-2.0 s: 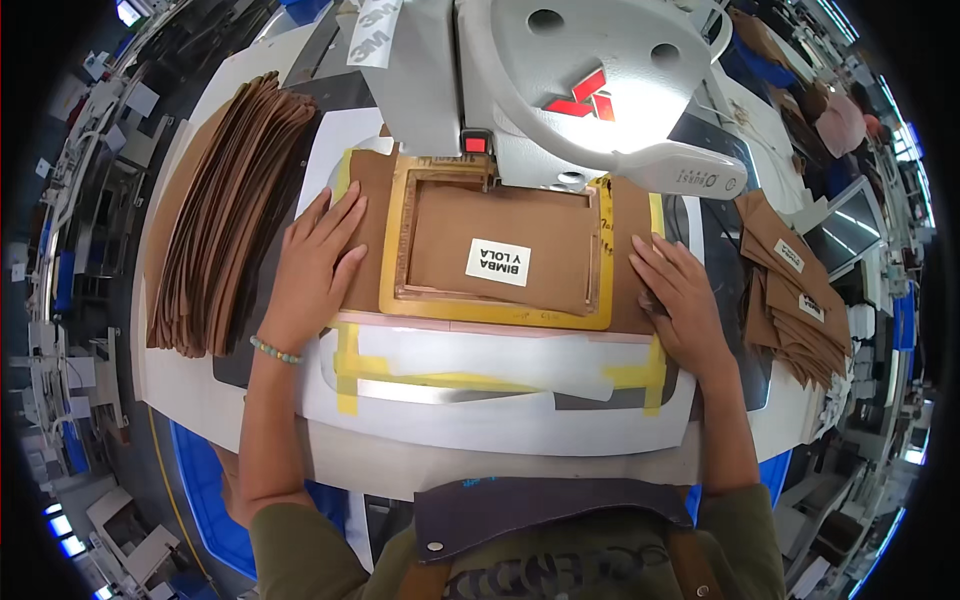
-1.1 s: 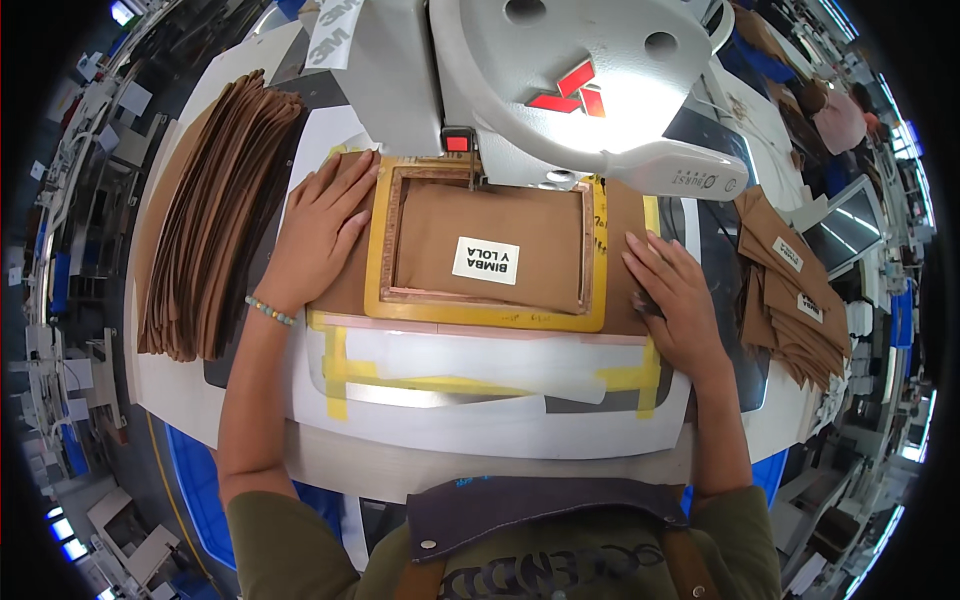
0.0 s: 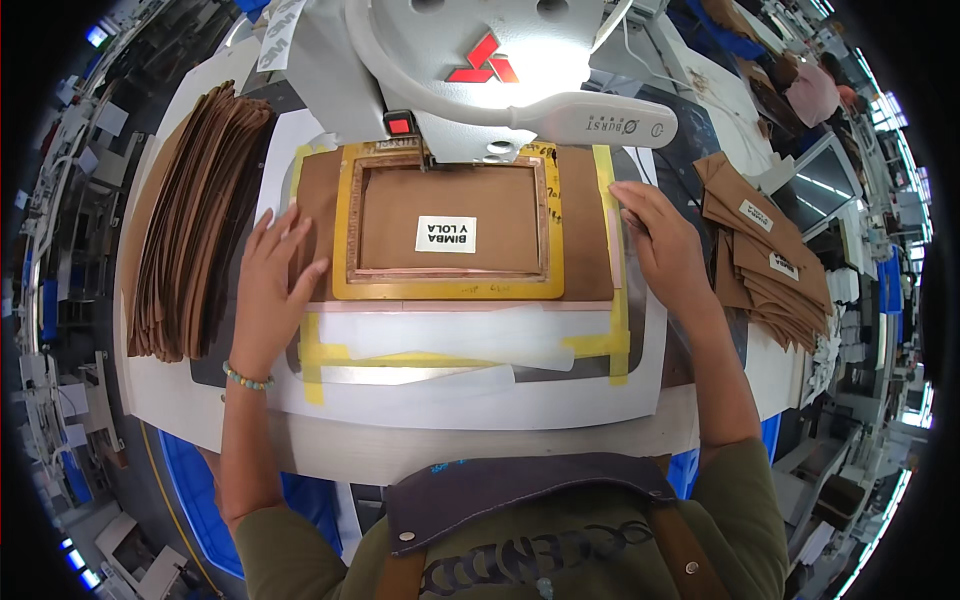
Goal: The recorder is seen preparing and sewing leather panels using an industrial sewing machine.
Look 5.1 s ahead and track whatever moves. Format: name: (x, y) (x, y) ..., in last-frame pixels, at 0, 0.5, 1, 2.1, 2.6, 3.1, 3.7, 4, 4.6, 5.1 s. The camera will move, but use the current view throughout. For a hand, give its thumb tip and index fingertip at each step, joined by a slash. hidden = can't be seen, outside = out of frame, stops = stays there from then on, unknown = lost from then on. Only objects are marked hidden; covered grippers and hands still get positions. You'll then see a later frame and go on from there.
brown panel with pocket and white label: (450, 219) (449, 224) (450, 226) (523, 332) (516, 310) (535, 332) (532, 335) (546, 353) (683, 377) (661, 312)
thread snips on a black cord: (630, 220) (643, 251) (687, 293) (726, 401) (681, 365) (509, 189) (486, 210) (500, 199) (752, 325) (831, 389)
left hand: (310, 265)/(296, 214) (320, 293)/(319, 292) (350, 335)/(347, 335) (405, 473)/(395, 467) (519, 396)/(537, 368) (522, 413)/(531, 407) (525, 412)/(530, 410) (529, 419)/(542, 416) (453, 187)/(609, 133) (478, 325)/(493, 279)
right hand: (623, 229)/(617, 192) (604, 270)/(603, 257) (654, 312)/(650, 293) (720, 382)/(709, 369) (660, 389)/(646, 382) (538, 195)/(509, 182) (520, 212)/(490, 200) (517, 218)/(496, 195) (773, 257)/(754, 252) (825, 377)/(830, 369)

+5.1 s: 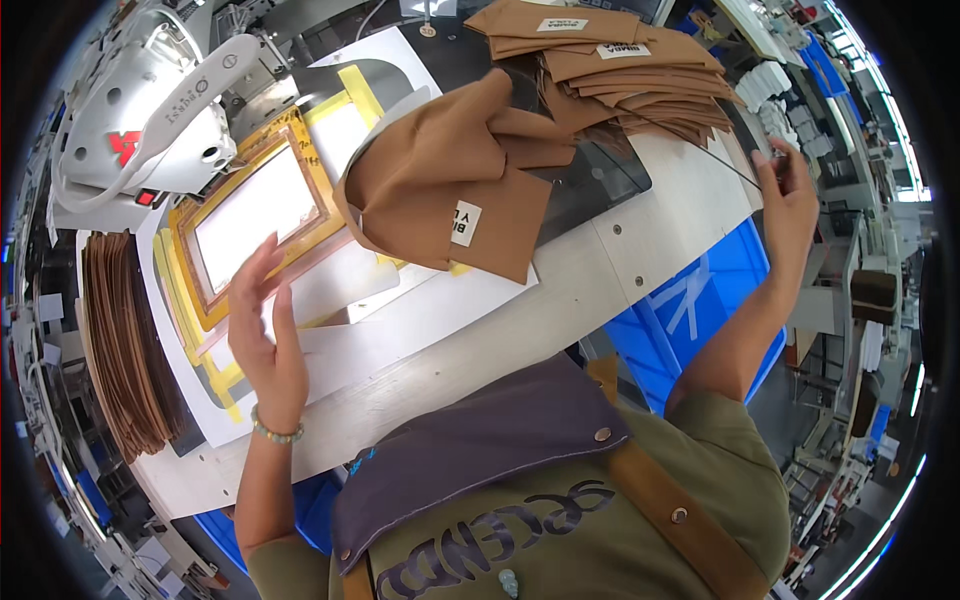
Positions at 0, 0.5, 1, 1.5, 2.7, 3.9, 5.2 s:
brown panel with pocket and white label: (450, 177) (450, 177) (470, 233) (454, 247) (444, 254) hidden (447, 233)
thread snips on a black cord: (780, 162) (581, 126) (662, 223) (525, 233) (480, 212) (453, 257) (483, 182)
left hand: (287, 292)/(279, 248) (342, 309)/(346, 264) (365, 276)/(407, 262) (392, 303)/(406, 277) (439, 308)/(404, 178) unknown
right hand: (762, 152)/(766, 142) (538, 130)/(517, 90) (618, 255)/(596, 223) (495, 242)/(471, 204) (485, 228)/(470, 196) (471, 268)/(445, 241) (482, 185)/(475, 170)

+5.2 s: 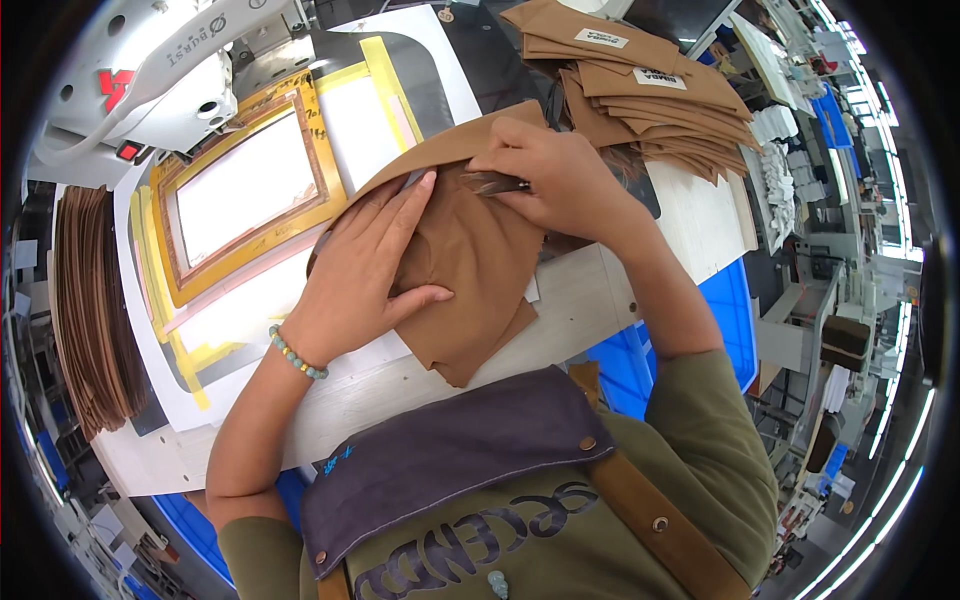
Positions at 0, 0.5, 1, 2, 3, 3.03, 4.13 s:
brown panel with pocket and white label: (453, 232) (451, 240) (461, 225) (457, 212) stops
thread snips on a black cord: (498, 184) (503, 185) (542, 166) (555, 163) (531, 175) (515, 178) (476, 208)
left hand: (443, 295)/(430, 175) (449, 294)/(435, 187) (454, 309)/(437, 190) (458, 321)/(437, 194) (448, 288)/(474, 232) stops
right hand: (497, 187)/(492, 170) (479, 224)/(476, 227) (510, 171)/(523, 172) (527, 171)/(536, 169) (510, 175)/(499, 144) (507, 184)/(494, 152) (485, 214)/(462, 180)

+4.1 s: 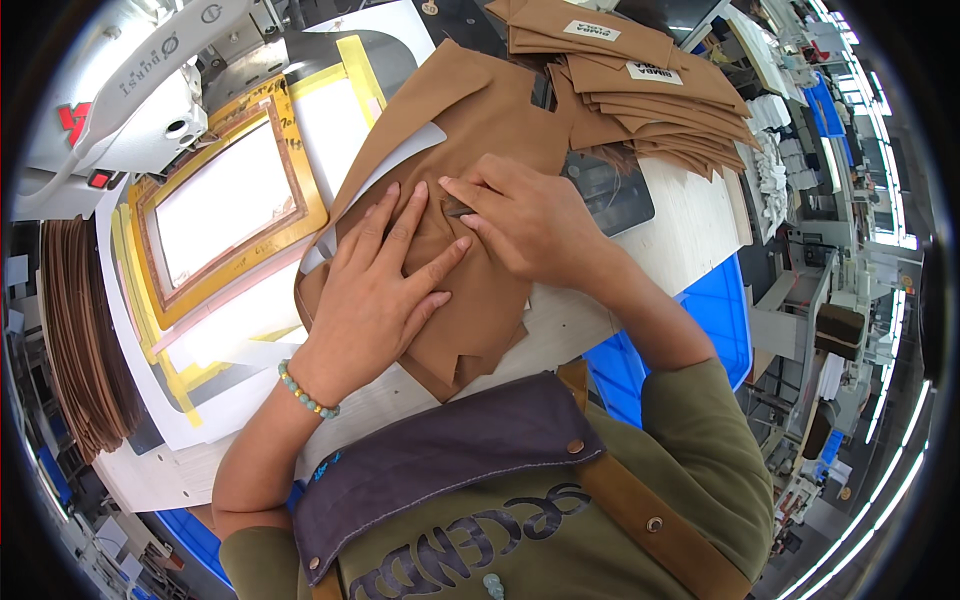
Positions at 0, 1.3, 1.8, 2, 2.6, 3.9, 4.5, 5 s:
brown panel with pocket and white label: (446, 217) (452, 220) (454, 220) (456, 220) (452, 220) (442, 226) (449, 223) (463, 231)
thread snips on a black cord: (463, 214) (518, 206) (537, 185) (500, 206) (471, 217) (458, 204) (692, 118) (661, 240)
left hand: (434, 297)/(467, 241) (431, 295)/(453, 232) (439, 297)/(433, 205) (439, 299)/(441, 209) (441, 299)/(446, 217) (441, 298)/(425, 215) (457, 319)/(433, 203) (367, 322)/(402, 263)
right hand: (473, 220)/(448, 185) (488, 213)/(466, 185) (518, 204)/(496, 175) (496, 216)/(481, 160) (485, 231)/(469, 187) (455, 220)/(459, 187) (743, 90)/(698, 82) (614, 254)/(611, 216)

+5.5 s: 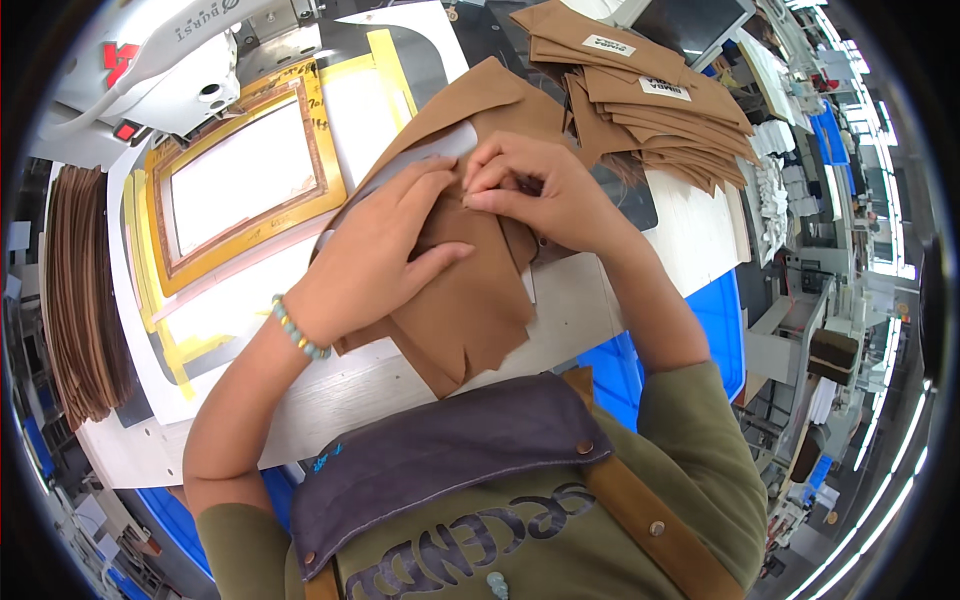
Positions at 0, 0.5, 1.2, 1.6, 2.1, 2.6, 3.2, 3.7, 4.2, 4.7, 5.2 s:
brown panel with pocket and white label: (458, 225) (480, 215) (468, 221) (511, 211) (485, 199) (474, 197) (469, 200) (468, 203) (482, 205) (479, 204) (470, 202)
thread snips on a black cord: (528, 184) hidden hidden (667, 175) (640, 107) (525, 163) (537, 146) (682, 129) (765, 271) (593, 161) (464, 184)
left hand: (455, 250)/(455, 183) (479, 273)/(462, 153) (379, 308)/(440, 275) (390, 263)/(430, 250) (337, 173)/(352, 147) (435, 247)/(454, 209) (424, 248)/(466, 220) (410, 237)/(439, 223) (336, 164)/(343, 118) (351, 173)/(349, 142) (401, 231)/(420, 187)
right hand: (475, 202)/(473, 196) (586, 172)/(572, 155) (584, 242)/(562, 204) (630, 157)/(622, 143) (616, 94)/(623, 80) (506, 169)/(508, 147) (505, 161)/(519, 168) (654, 117)/(651, 129) (756, 268)/(735, 257) (582, 156)/(575, 118) (467, 205)/(462, 162)

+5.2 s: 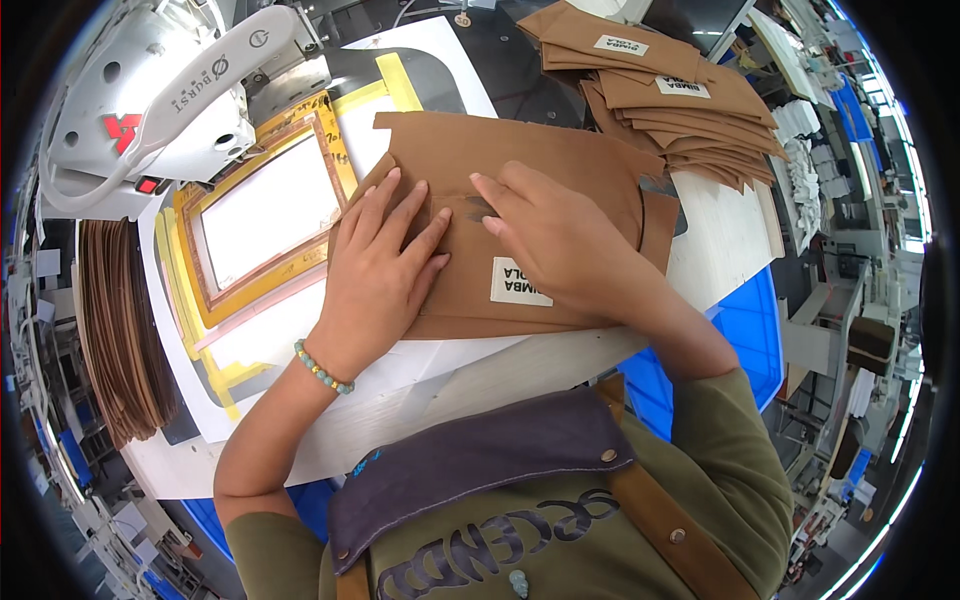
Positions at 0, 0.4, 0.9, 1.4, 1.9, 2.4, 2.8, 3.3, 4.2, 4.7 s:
thread snips on a black cord: (486, 210) (450, 203) (453, 202) (449, 201) (449, 203) (443, 204) (440, 200) (441, 196) (439, 184) (430, 184)
left hand: (429, 257)/(444, 213) (440, 268)/(443, 219) (434, 268)/(440, 226) (434, 269)/(440, 226) (434, 270)/(441, 224) (437, 271)/(440, 231) (437, 269)/(440, 231) (428, 247)/(427, 200) (405, 188)/(413, 178) (415, 197)/(415, 193)
right hand: (491, 231)/(483, 187) (468, 224)/(459, 195) (477, 222)/(466, 189) (462, 221)/(458, 185) (474, 225)/(466, 196) (461, 224)/(462, 215) (457, 228)/(456, 218) (450, 215)/(444, 179) (442, 209)/(441, 163) (444, 204)/(432, 167)

